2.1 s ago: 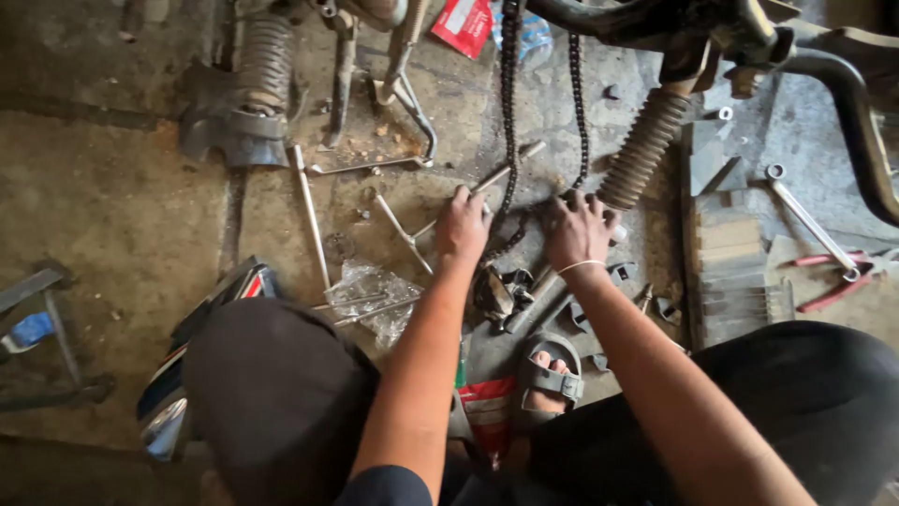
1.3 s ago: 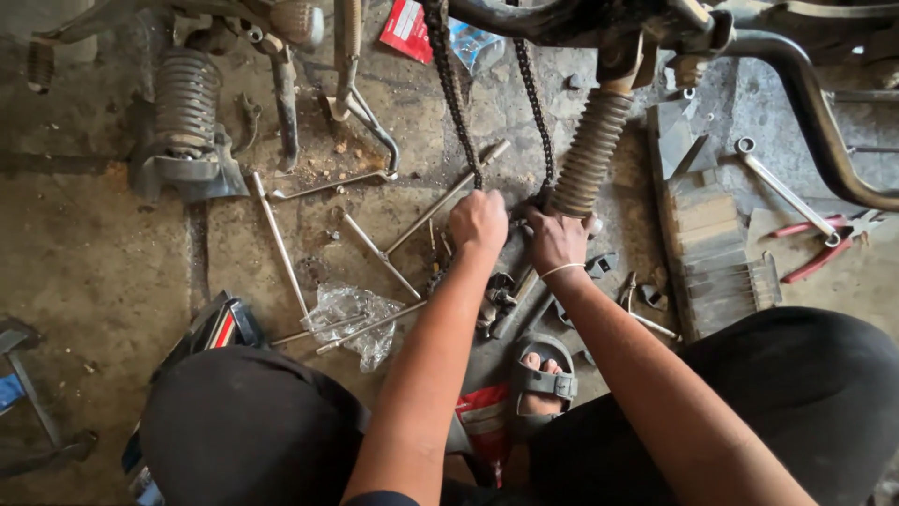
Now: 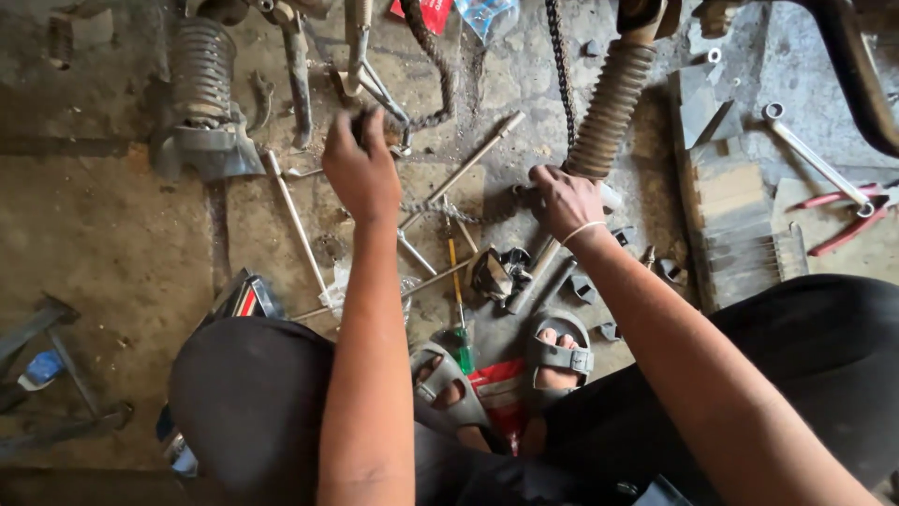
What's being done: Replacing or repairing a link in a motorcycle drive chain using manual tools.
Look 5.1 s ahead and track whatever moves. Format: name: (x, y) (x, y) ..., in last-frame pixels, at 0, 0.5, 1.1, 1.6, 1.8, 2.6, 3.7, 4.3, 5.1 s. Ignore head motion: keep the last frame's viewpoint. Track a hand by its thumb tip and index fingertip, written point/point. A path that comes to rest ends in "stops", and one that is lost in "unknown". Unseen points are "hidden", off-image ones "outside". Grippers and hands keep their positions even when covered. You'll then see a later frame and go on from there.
motorcycle drive chain: (442, 211) (400, 210) (461, 214) (329, 125) (314, 142) (323, 148) (335, 139) (347, 138) (385, 115)
left hand: (376, 110)/(370, 122) (505, 184)/(510, 176) (467, 93)/(432, 91) outside outside (533, 198)/(521, 186) (515, 205)/(517, 191) (141, 123)/(132, 118) (386, 146)/(349, 155)
right hand: (535, 204)/(536, 184) (559, 151)/(600, 134) (608, 119)/(599, 127) (661, 132)/(658, 136) (666, 147)/(655, 143) (560, 185)/(565, 173) (559, 171)/(550, 188) (592, 172)/(601, 159) (569, 185)/(578, 156)

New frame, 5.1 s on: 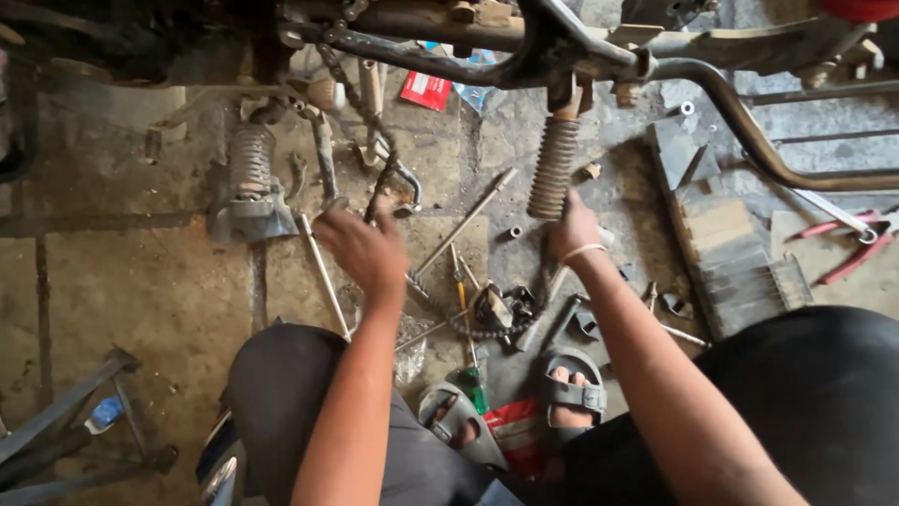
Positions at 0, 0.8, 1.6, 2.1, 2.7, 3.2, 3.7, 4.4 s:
motorcycle drive chain: (386, 176) (491, 206) (460, 195) (479, 221) (441, 187) (452, 250) (506, 241) (505, 291)
small steel socket: (515, 232) (515, 232) (526, 232) (534, 233) (506, 211) (528, 253) hidden hidden
black metal bracket part: (503, 309) hidden (404, 289) (389, 296) (373, 302) stops
left hand: (387, 199)/(358, 210) (485, 275)/(483, 267) (451, 207)/(438, 204) (460, 222)/(451, 219) (463, 231)/(464, 212) (452, 277)/(437, 262) (510, 241)/(482, 220) (454, 293)/(447, 282)
right hand: (554, 216)/(558, 190) (568, 255)/(572, 245) (465, 256)/(481, 247) (520, 225)/(539, 216) (495, 207)/(517, 192) (521, 244)/(528, 244) (537, 293)/(525, 307) (542, 275)/(553, 272)

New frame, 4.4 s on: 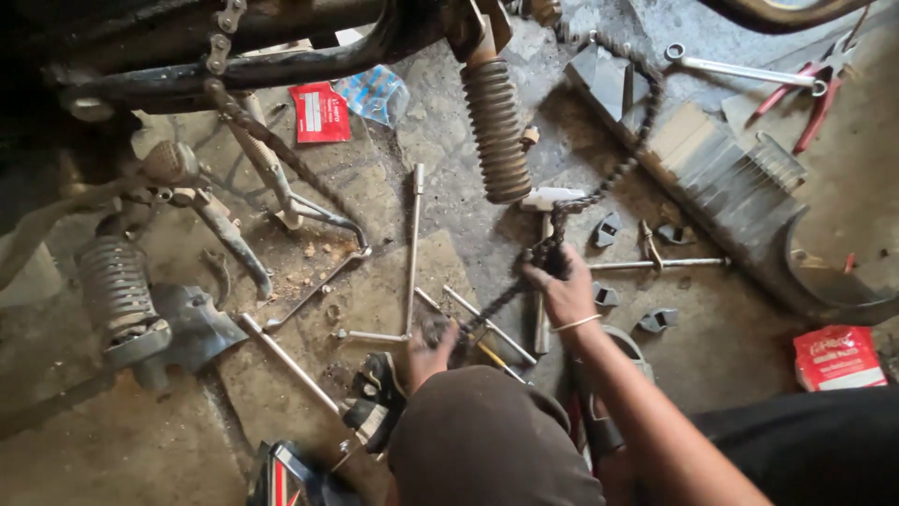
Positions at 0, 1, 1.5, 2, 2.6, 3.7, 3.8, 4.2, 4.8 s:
motorcycle drive chain: (499, 302) (512, 296) (438, 253) (470, 252) (536, 218) (535, 163) (541, 158) (541, 180) (530, 200)
steel hammer: (546, 232) (546, 232) (545, 189) (640, 313) (703, 376) stops
small steel socket: hidden (565, 258) (563, 227) (562, 196) (562, 196) (588, 212) (594, 211) (608, 216) hidden
left hand: (447, 330)/(435, 321) (539, 277)/(509, 247) (561, 235)/(547, 216) (553, 234)/(530, 220) (523, 257)/(499, 236) (566, 214)/(581, 181) (573, 212)/(590, 165) (570, 213)/(580, 194) (571, 232)/(580, 210)
right hand: (528, 268)/(538, 258) (540, 263)/(570, 242) (517, 286)/(533, 270) (768, 321)/(742, 285) (554, 269)/(552, 234) (589, 226)/(599, 207) (598, 222)/(609, 191) (625, 220)/(616, 178) (598, 235)/(587, 213)

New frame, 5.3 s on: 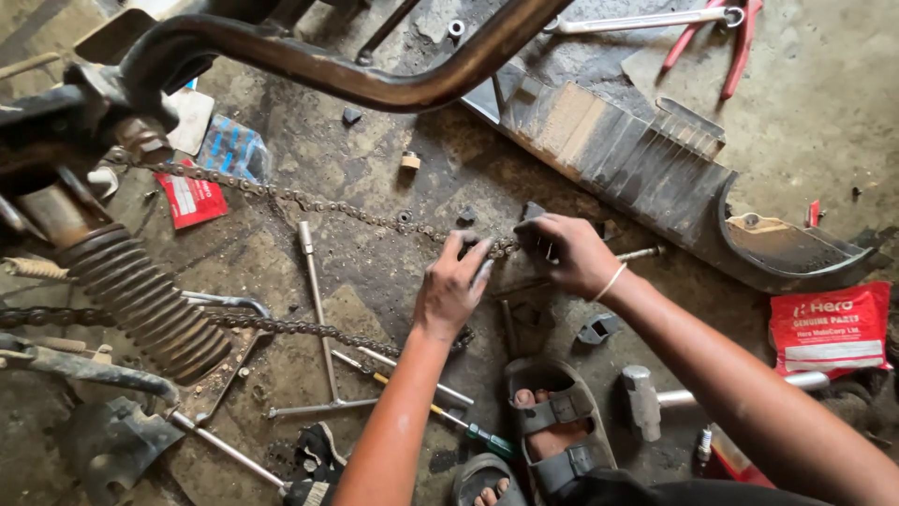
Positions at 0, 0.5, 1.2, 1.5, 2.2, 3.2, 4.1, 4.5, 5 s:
motorcycle drive chain: (438, 236) (435, 240) (429, 215) (428, 235) (406, 222) (389, 231) (390, 231) (399, 231) (392, 249)
steel hammer: (671, 399) (671, 399) (671, 399) (697, 408) (608, 368) (606, 277) (525, 282) (562, 267) (585, 285)
left hand: (487, 264)/(490, 236) (488, 262)/(486, 241) (473, 225)/(481, 229) (486, 241)/(482, 243) (462, 229)/(460, 238) (446, 240)/(446, 257) (451, 243)/(454, 252) (455, 244)/(457, 252) (450, 256)/(451, 266)
right hand: (530, 263)/(516, 234) (515, 262)/(502, 236) (646, 413)/(692, 383) (634, 475)/(652, 441) (622, 391)/(637, 394) (554, 293)/(560, 267) (554, 311)/(560, 298) (562, 300)/(569, 293) (590, 326)/(608, 323)

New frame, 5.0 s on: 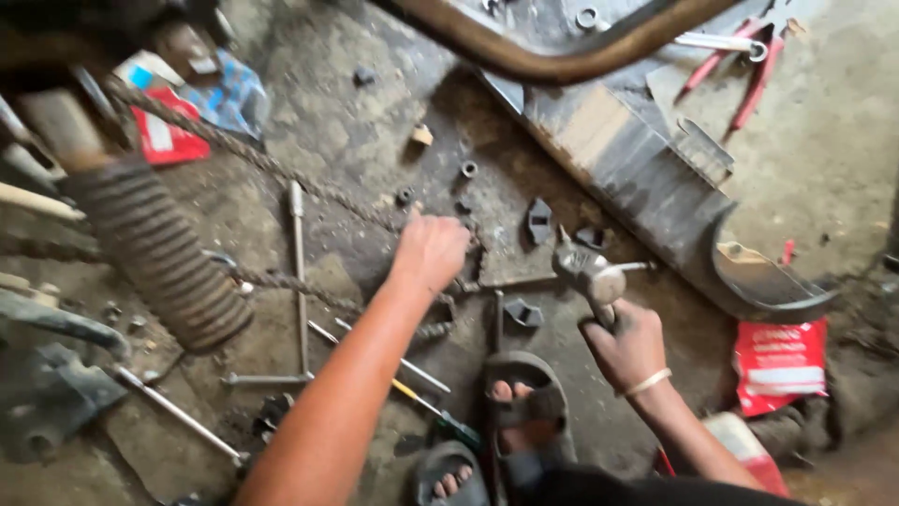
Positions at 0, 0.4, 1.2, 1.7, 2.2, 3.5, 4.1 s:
motorcycle drive chain: (393, 226) (387, 236) (388, 239) (388, 236) (389, 241) (478, 205) (484, 220)
steel hammer: (593, 281) (579, 325) stops
small steel socket: (469, 170) (469, 170) (482, 204) (484, 237) hidden hidden hidden
left hand: (453, 239)/(451, 250) (467, 247)/(448, 244) (469, 247)/(458, 243) (471, 243)/(458, 239) (465, 223)/(450, 235) (453, 168)/(435, 182) (458, 178)/(436, 190)
right hand: (585, 321)/(602, 320) (590, 353)/(614, 326) (490, 231)/(483, 202) (488, 231)/(496, 232) (489, 223)/(487, 233) (506, 218)/(508, 228) (512, 224)/(520, 219)

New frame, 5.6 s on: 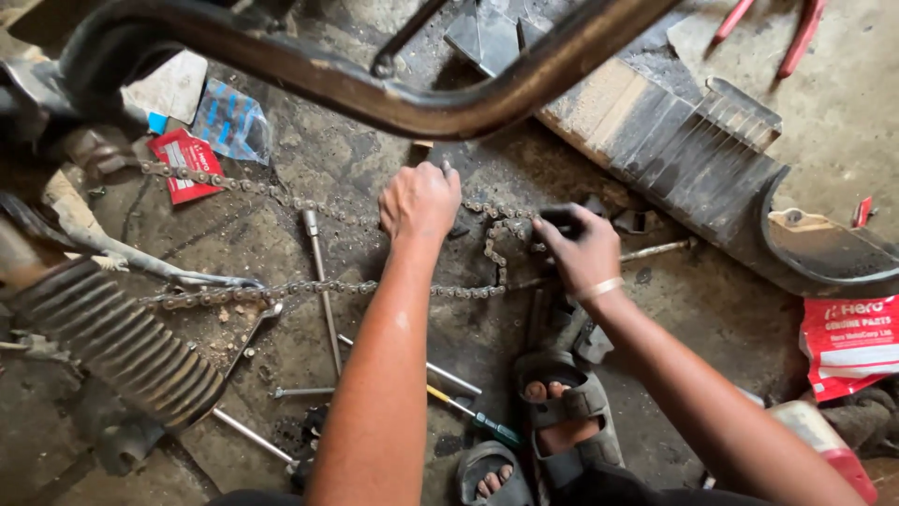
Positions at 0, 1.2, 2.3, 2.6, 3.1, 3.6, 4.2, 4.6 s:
motorcycle drive chain: (485, 209) (374, 229) (467, 242) (457, 249) (459, 254) (469, 267) (474, 218) (479, 221)
steel hammer: (593, 342) (541, 214) (600, 264) (561, 318) stops
left hand: (446, 167)/(434, 201) (445, 175)/(435, 198) (432, 172)/(421, 199) (426, 188)/(415, 211) (420, 196)/(415, 232) (424, 187)/(424, 221) (431, 174)/(424, 202) (426, 176)/(424, 202)
right hand: (538, 223)/(542, 213) (565, 265)/(579, 259) (624, 298)/(666, 258) (487, 231)/(448, 205) (485, 241)/(505, 222) (512, 253)/(523, 240) (528, 230)/(537, 218) (569, 269)/(592, 242)

